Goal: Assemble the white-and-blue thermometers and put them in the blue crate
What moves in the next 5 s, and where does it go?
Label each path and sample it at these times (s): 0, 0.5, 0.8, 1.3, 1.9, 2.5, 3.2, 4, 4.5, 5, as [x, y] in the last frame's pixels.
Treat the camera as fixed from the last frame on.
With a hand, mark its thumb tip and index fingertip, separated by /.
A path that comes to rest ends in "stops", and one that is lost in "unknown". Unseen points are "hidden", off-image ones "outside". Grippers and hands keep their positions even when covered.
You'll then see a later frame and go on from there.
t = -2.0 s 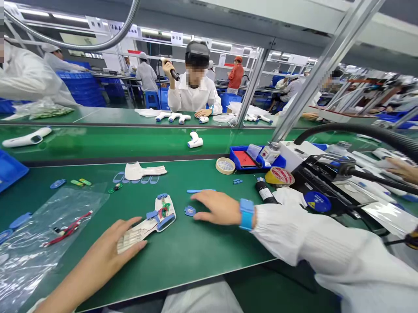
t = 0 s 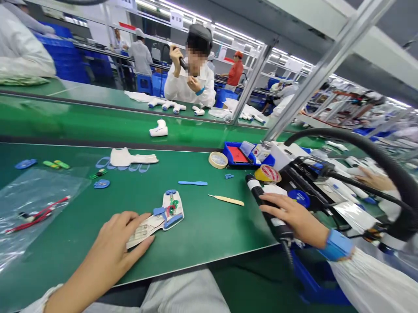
white thermometer shell with blue buttons: [157, 222] [167, 217] [172, 223] [172, 223] [163, 221] [163, 219] stops
black electric screwdriver: [269, 209] hidden hidden [295, 139] [181, 153] [171, 154] [168, 153] [165, 156] [168, 160] [196, 153]
left hand: [150, 236]/[151, 217] [177, 211]/[178, 196] [202, 193]/[200, 195] [197, 160]/[199, 150] [159, 230]/[165, 210] [158, 230]/[165, 210] [159, 230]/[165, 211] [161, 229]/[165, 210] [160, 231]/[165, 211] [164, 215]/[168, 214]
right hand: [276, 213]/[257, 209] [268, 167]/[242, 153] [330, 158]/[279, 148] [362, 165]/[283, 143] [212, 155]/[181, 147] [203, 158]/[178, 151] [202, 149]/[178, 148] [191, 160]/[168, 157] [197, 162]/[172, 163] [239, 149]/[186, 147]

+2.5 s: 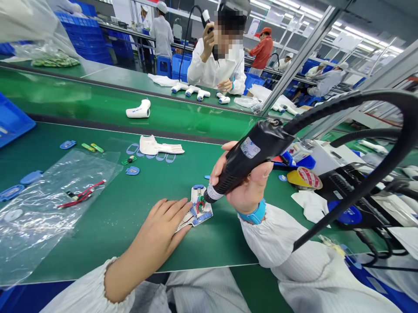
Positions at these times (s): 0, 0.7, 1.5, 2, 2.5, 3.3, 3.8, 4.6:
black electric screwdriver: [247, 159] [237, 156] [232, 159] [235, 160] [292, 159] [239, 167] [238, 167] [262, 156]
left hand: [187, 225]/[194, 205] [188, 224]/[193, 205] [190, 224]/[194, 205] [189, 226]/[194, 206] [196, 212]/[198, 211] [190, 219]/[194, 216] [190, 219]/[194, 216] [189, 209]/[197, 206]
right hand: [266, 162]/[224, 147] [259, 148]/[222, 142] [251, 164]/[210, 153] [257, 165]/[214, 160] [389, 167]/[257, 147] [262, 179]/[216, 158] [261, 175]/[215, 160] [321, 155]/[244, 148]

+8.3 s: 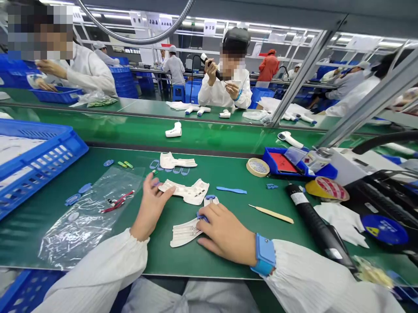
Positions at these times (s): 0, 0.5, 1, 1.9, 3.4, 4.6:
white thermometer shell with blue buttons: [193, 230] [192, 234] [196, 229] [194, 227] [197, 215] [204, 205]
white thermometer shell with empty buttonholes: [187, 191] [176, 187] stops
wired circuit board with blue sensor tip: hidden hidden [215, 212] [210, 206] [206, 187] [208, 192]
left hand: [172, 184]/[154, 170] [197, 246]/[199, 225] [186, 241]/[191, 220] [186, 243]/[190, 216] [207, 197]/[205, 172] [206, 221]/[211, 187]
right hand: [200, 240]/[201, 229] [190, 241]/[199, 232] [236, 190]/[239, 205] [222, 214]/[221, 215] [206, 192]/[202, 190] [200, 198]/[198, 198]

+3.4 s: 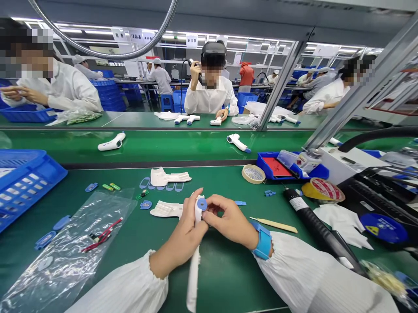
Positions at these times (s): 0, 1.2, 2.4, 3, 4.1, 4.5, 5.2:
white thermometer shell with blue buttons: [197, 239] [202, 228] [201, 238] [198, 239] [200, 242] [195, 246] [197, 251]
blue trigger piece: hidden [203, 243] [202, 242] [200, 239] [199, 243] [198, 245] [198, 234]
left hand: [205, 218]/[201, 188] [207, 247]/[208, 206] [204, 242]/[211, 208] [202, 241]/[205, 199] [206, 224]/[201, 193] [205, 222]/[207, 205] [204, 211]/[205, 204]
right hand: [204, 212]/[199, 210] [198, 221]/[196, 220] [203, 215]/[203, 221] [202, 220]/[198, 222] [201, 213]/[201, 214] [206, 210]/[210, 211] [200, 213]/[195, 216]

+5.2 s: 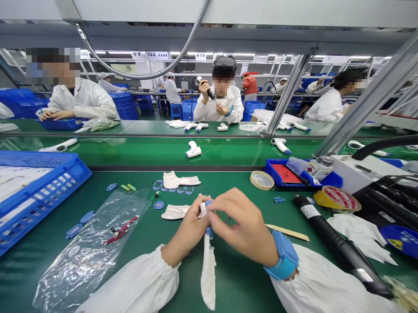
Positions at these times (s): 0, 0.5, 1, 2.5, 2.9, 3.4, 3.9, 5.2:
white thermometer shell with blue buttons: [208, 248] [205, 254] [205, 246] [209, 233] [228, 224] [220, 227] [204, 224] [174, 206]
white thermometer shell with empty buttonholes: [178, 212] [178, 212] [178, 212] [178, 212] [203, 230] [203, 220] [225, 209] [206, 222]
wired circuit board with blue sensor tip: [210, 206] [209, 210] [213, 206] [233, 190] stops
blue trigger piece: [210, 232] [208, 233] [207, 234] [219, 233] [234, 225] [233, 226] hidden [218, 223]
left hand: [215, 212]/[215, 205] [217, 215]/[217, 204] [217, 215]/[217, 197] [179, 218]/[183, 201] [204, 241]/[202, 215] [207, 227]/[208, 212] [211, 222]/[215, 215] [177, 210]/[176, 207]
right hand: [212, 210]/[207, 213] [207, 235]/[196, 233] [218, 214]/[221, 219] [218, 239]/[208, 227] [234, 230]/[227, 221] [234, 230]/[223, 220] [218, 226]/[208, 222] [221, 228]/[214, 217]

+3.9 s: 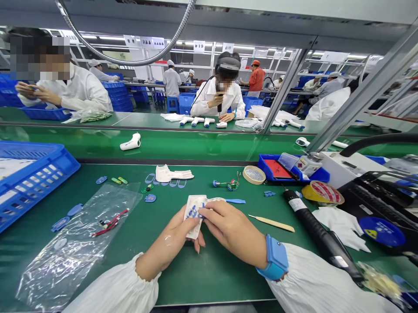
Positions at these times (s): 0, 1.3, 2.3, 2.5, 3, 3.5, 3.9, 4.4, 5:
white thermometer shell with blue buttons: [194, 216] [165, 199] [165, 207] stops
white thermometer shell with empty buttonholes: [216, 202] [197, 214] [203, 201] [203, 201] [203, 201] [202, 201] [202, 201] [200, 202] [200, 226]
blue trigger piece: hidden [208, 215] [211, 210] [211, 209] [212, 206] [212, 205] [210, 204] [204, 202] [209, 223]
left hand: [201, 215]/[206, 208] [168, 202]/[168, 200] [210, 209]/[196, 191] [209, 213]/[199, 191] [208, 203]/[203, 192] [207, 203]/[204, 195] [207, 203]/[205, 198] [205, 205]/[203, 198] [165, 212]/[152, 190]
right hand: [208, 218]/[198, 214] [211, 220]/[204, 209] [214, 213]/[208, 207] [214, 213]/[208, 207] [213, 214]/[215, 196] [214, 211]/[217, 191] [216, 211]/[208, 198] [216, 211]/[202, 203] [213, 211]/[205, 206]

